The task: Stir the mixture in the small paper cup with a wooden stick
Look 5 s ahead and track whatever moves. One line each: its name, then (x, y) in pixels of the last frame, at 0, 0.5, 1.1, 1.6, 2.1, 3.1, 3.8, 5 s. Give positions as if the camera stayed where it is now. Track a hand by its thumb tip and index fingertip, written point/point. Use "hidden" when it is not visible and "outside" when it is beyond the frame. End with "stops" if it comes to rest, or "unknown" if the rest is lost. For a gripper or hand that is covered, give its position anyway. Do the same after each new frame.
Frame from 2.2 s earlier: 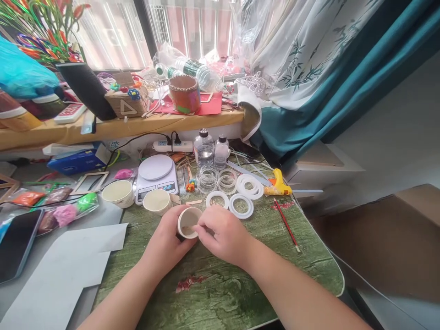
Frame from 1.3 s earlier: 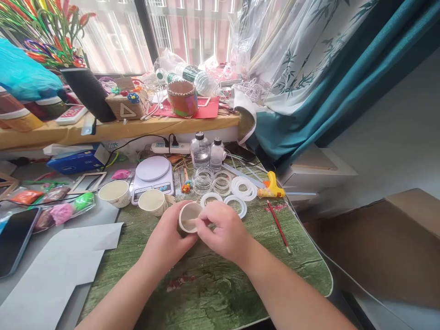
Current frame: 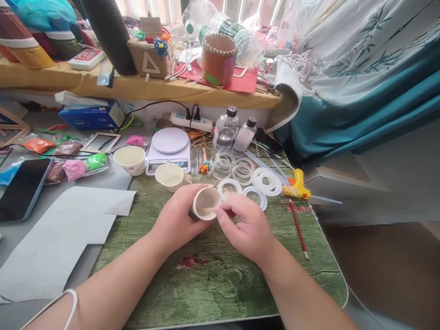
small paper cup: (207, 204) (206, 205) (206, 204) (206, 204) (207, 205) (204, 199) (202, 208) (196, 209)
wooden stirring stick: (210, 210) (213, 201) (214, 203) (213, 206) (218, 197) (214, 203) (214, 205) (204, 204)
left hand: (212, 213)/(210, 190) (211, 214)/(210, 191) (211, 214)/(211, 191) (211, 215)/(212, 192) (208, 214)/(212, 191) (208, 208)/(206, 186) (211, 223)/(213, 200) (200, 222)/(203, 195)
right hand: (221, 208)/(222, 218) (222, 206)/(223, 216) (221, 206)/(225, 216) (221, 204)/(225, 215) (224, 202)/(227, 213) (224, 200)/(228, 210) (223, 205)/(229, 217) (213, 209)/(218, 219)

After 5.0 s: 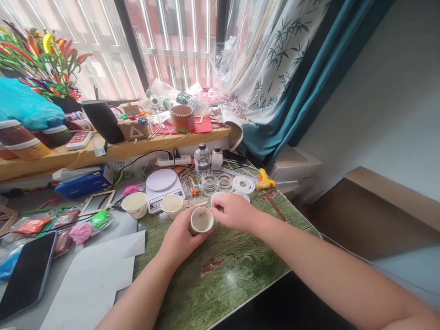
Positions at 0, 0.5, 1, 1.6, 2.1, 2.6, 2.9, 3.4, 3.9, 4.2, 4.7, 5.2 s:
wooden stirring stick: (206, 212) (203, 218) (205, 222) (205, 220) (207, 213) (206, 220) (206, 215) (206, 221) (205, 215) (206, 219) (206, 210) (205, 211)

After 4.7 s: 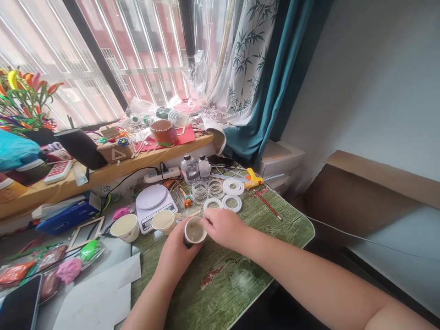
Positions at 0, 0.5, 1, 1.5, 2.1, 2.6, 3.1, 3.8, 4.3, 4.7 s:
wooden stirring stick: (199, 222) (198, 222) (197, 225) (198, 229) (198, 229) (201, 223) (199, 224) (197, 223) (197, 233) (198, 227)

